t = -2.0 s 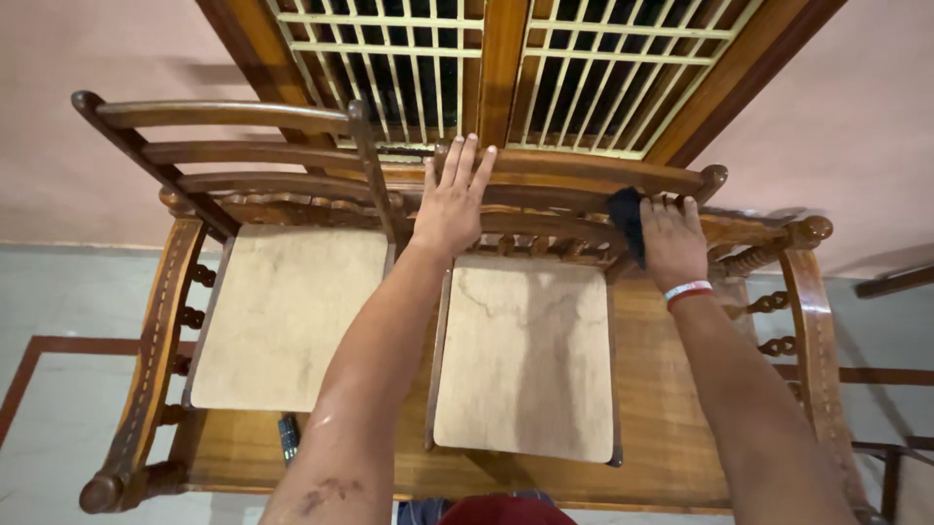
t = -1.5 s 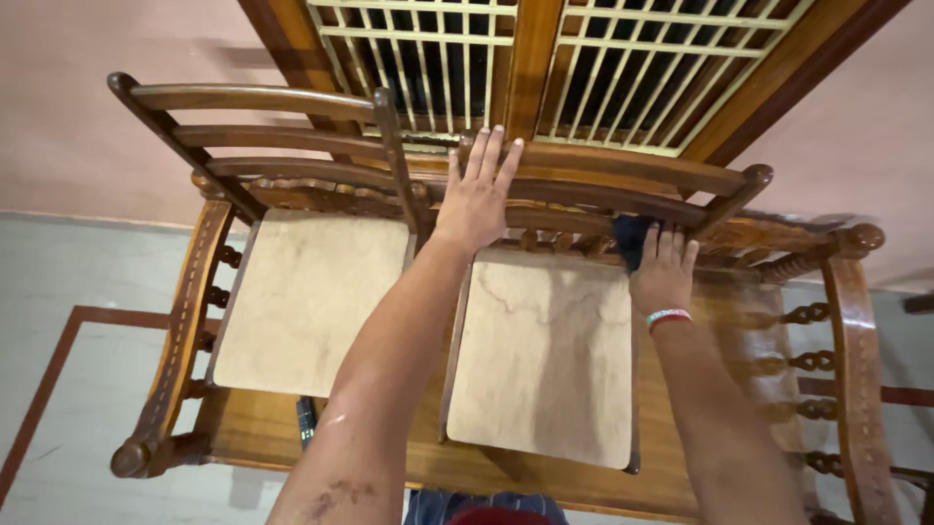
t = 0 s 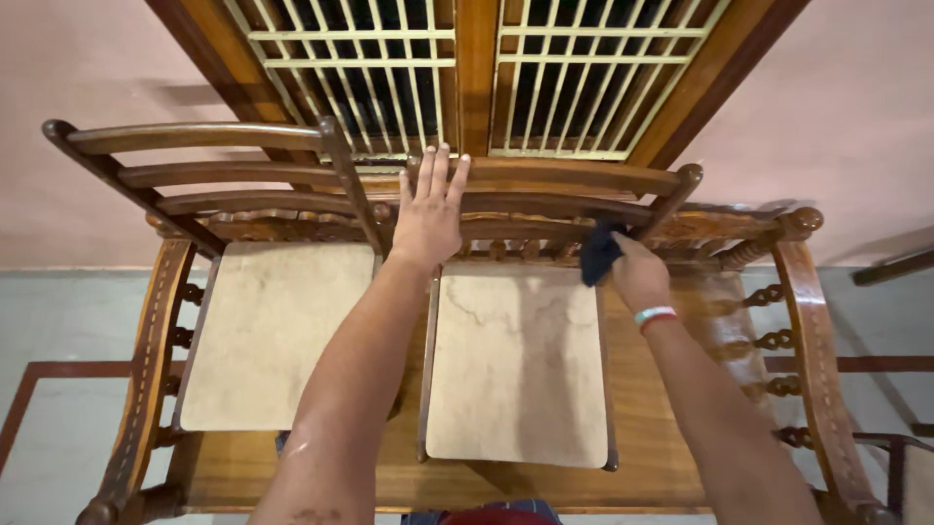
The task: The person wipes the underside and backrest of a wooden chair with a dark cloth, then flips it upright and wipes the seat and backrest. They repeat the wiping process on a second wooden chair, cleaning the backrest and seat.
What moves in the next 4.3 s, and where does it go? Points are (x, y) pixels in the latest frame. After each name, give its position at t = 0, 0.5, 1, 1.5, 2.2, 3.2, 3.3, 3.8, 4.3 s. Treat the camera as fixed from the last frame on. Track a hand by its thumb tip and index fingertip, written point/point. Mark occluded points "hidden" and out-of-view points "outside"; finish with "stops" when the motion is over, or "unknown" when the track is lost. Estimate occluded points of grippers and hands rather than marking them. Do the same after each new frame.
dark cloth: (598, 252) (660, 192) (668, 200) (623, 242) (681, 159) (454, 146) (445, 161) (432, 164) (445, 184)
wooden chair with beige seat: (522, 303) (524, 301) (524, 301) (522, 298) (513, 304) (480, 295) (485, 293) (500, 291) (504, 289)
left hand: (445, 216)/(461, 154) (445, 218)/(459, 154) (441, 217)/(459, 154) (446, 218)/(459, 151) (453, 220)/(464, 151) (411, 157)/(401, 120) (437, 150)/(429, 122) (398, 142)/(394, 130) (425, 179)/(413, 165)
right hand: (624, 257)/(620, 232) (647, 226)/(701, 183) (674, 202)/(697, 174) (634, 234)/(659, 215) (676, 179)/(701, 138) (414, 163)/(415, 114) (458, 153)/(448, 110) (502, 134)/(510, 122) (502, 136)/(508, 128)

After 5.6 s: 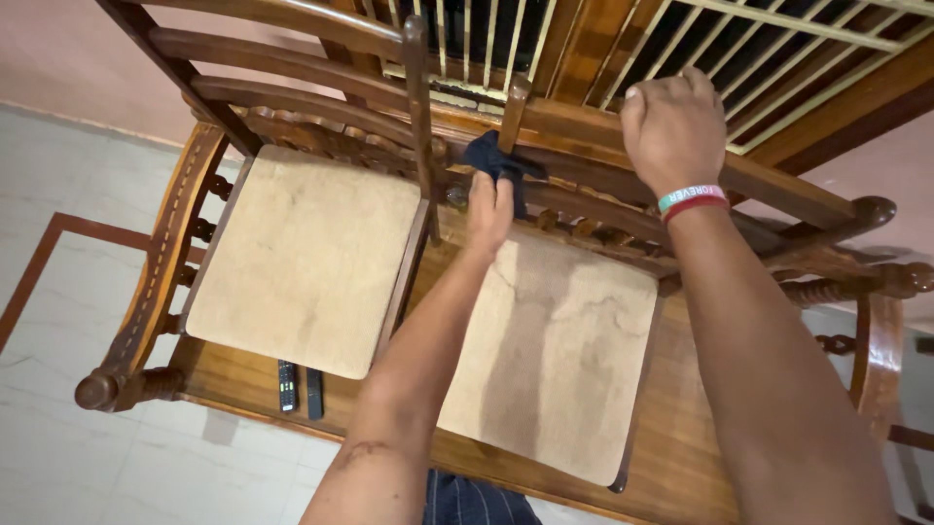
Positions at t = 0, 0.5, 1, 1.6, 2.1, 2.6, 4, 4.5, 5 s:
dark cloth: (496, 163) (492, 189) (558, 206) (717, 260) (675, 248) (563, 207) (599, 216) (625, 226) (714, 267)
wooden chair with beige seat: (569, 292) (576, 293) (589, 308) (606, 301) stops
left hand: (507, 172)/(499, 163) (496, 210)/(487, 191) (540, 213)/(555, 180) (690, 264)/(712, 234) (653, 263)/(680, 218) (541, 216)/(565, 175) (573, 220)/(602, 183) (651, 264)/(630, 197) (710, 292)/(722, 239)
right hand: (637, 93)/(641, 100) (641, 91)/(641, 90) (722, 126)/(729, 98) (725, 131)/(731, 117) (713, 133)/(720, 126) (709, 130)/(717, 113) (817, 150)/(833, 142) (815, 151)/(834, 146) (822, 151)/(840, 148)

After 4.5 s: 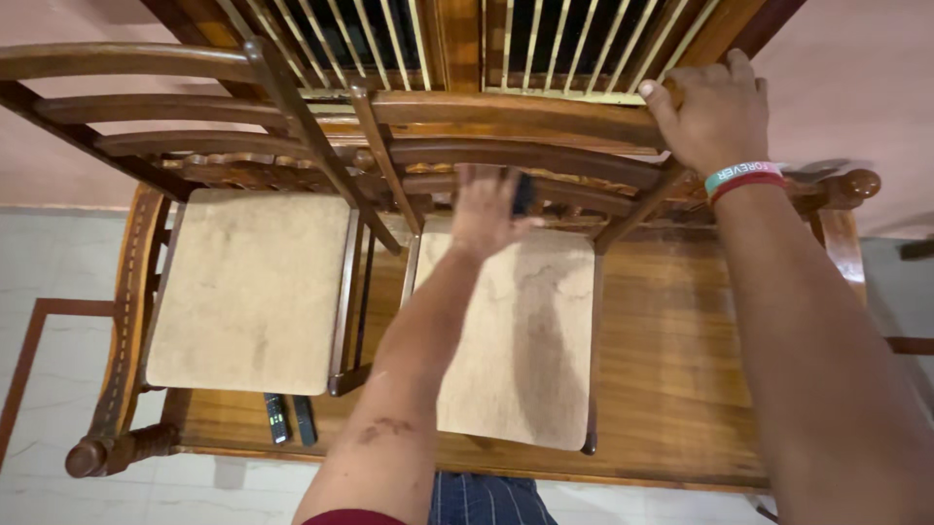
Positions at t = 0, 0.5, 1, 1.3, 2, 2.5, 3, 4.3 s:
dark cloth: (518, 194) (610, 214) (468, 191) (451, 204) (420, 155) (448, 151) (634, 169) (469, 152)
left hand: (547, 224)/(518, 166) (611, 238)/(610, 187) (456, 206)/(474, 164) (429, 195)/(443, 158) (426, 179)/(406, 140) (437, 178)/(445, 129) (651, 198)/(657, 162) (441, 169)/(447, 137)

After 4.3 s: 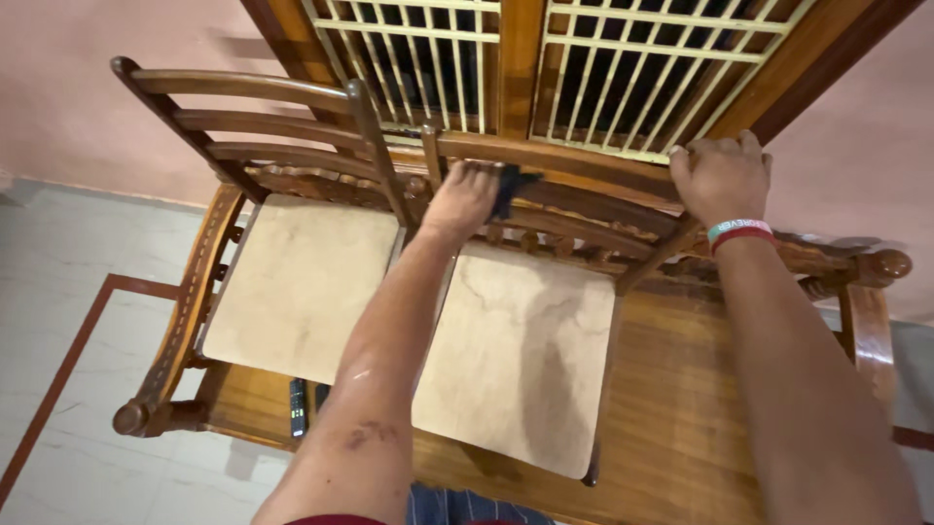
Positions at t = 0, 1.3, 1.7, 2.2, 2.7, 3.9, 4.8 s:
dark cloth: (508, 187) (479, 224) (491, 179) (490, 191) (601, 212) (537, 169) (723, 199)
wooden chair with beige seat: (528, 299) (509, 301) (509, 301) (509, 294) (514, 297) (515, 295) (505, 295)
left hand: (482, 198)/(491, 172) (472, 223)/(472, 217) (451, 154)/(441, 109) (488, 146)/(482, 114) (495, 157)/(488, 118) stops
right hand: (678, 152)/(693, 150) (478, 231)/(486, 221) (483, 177)/(494, 167) (473, 222)/(473, 186) (613, 236)/(612, 202) (565, 181)/(563, 143) (741, 216)/(748, 176)

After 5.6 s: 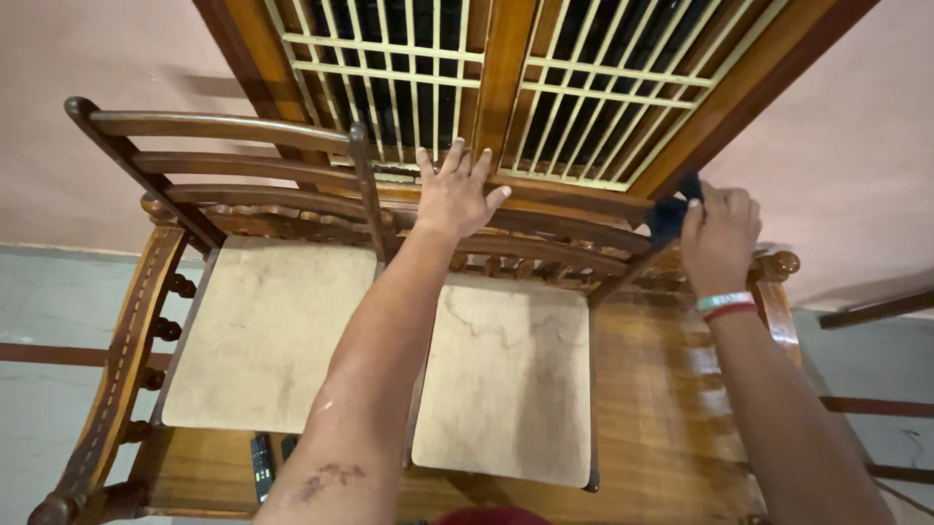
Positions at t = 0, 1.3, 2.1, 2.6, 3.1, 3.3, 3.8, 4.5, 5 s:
dark cloth: (671, 214) (473, 187) (713, 194) (726, 221) (740, 353) (664, 452) outside (588, 387) (610, 380)
wooden chair with beige seat: (511, 318) (509, 319) (529, 319) (536, 329) (547, 360) (522, 389) (482, 419) (516, 405) (562, 369)
left hand: (508, 185)/(484, 145) (467, 152)/(449, 126) (566, 183)/(508, 200) (588, 192)/(514, 210) (582, 218)/(497, 214) (558, 242)/(490, 217) (554, 306)/(556, 300) (627, 374)/(624, 330) (596, 324)/(600, 270)
right hand: (680, 207)/(690, 189) (496, 194)/(481, 163) (731, 195)/(724, 178) (742, 224)/(729, 208) (765, 365)/(760, 331) (685, 462)/(688, 425) outside (608, 345)/(584, 340) (632, 349)/(608, 335)

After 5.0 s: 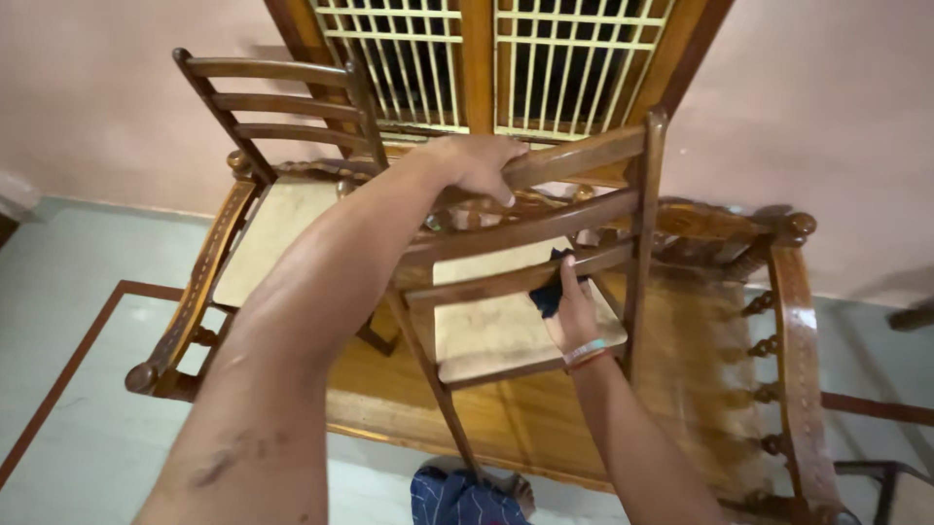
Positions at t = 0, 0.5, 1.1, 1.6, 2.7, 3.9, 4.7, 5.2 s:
dark cloth: (550, 289) (551, 256) (546, 240) (542, 259) (512, 107) (424, 142) (535, 159) (463, 139)
wooden chair with beige seat: (518, 284) (521, 244) (505, 224) (491, 217) (500, 208) (497, 214) (501, 212) (498, 204)
left hand: (507, 203)/(523, 169) (526, 166)/(544, 146) (494, 86)/(479, 48) (416, 35)/(440, 77) (445, 50)/(450, 63) (433, 34)/(437, 60) (441, 40)/(439, 59) (434, 36)/(435, 63)
right hand: (568, 260)/(554, 252) (564, 230)/(556, 222) (561, 210)/(551, 208) (555, 221)/(533, 236) (521, 115)/(530, 90) (429, 158)/(417, 131) (524, 171)/(546, 136) (492, 171)/(460, 141)

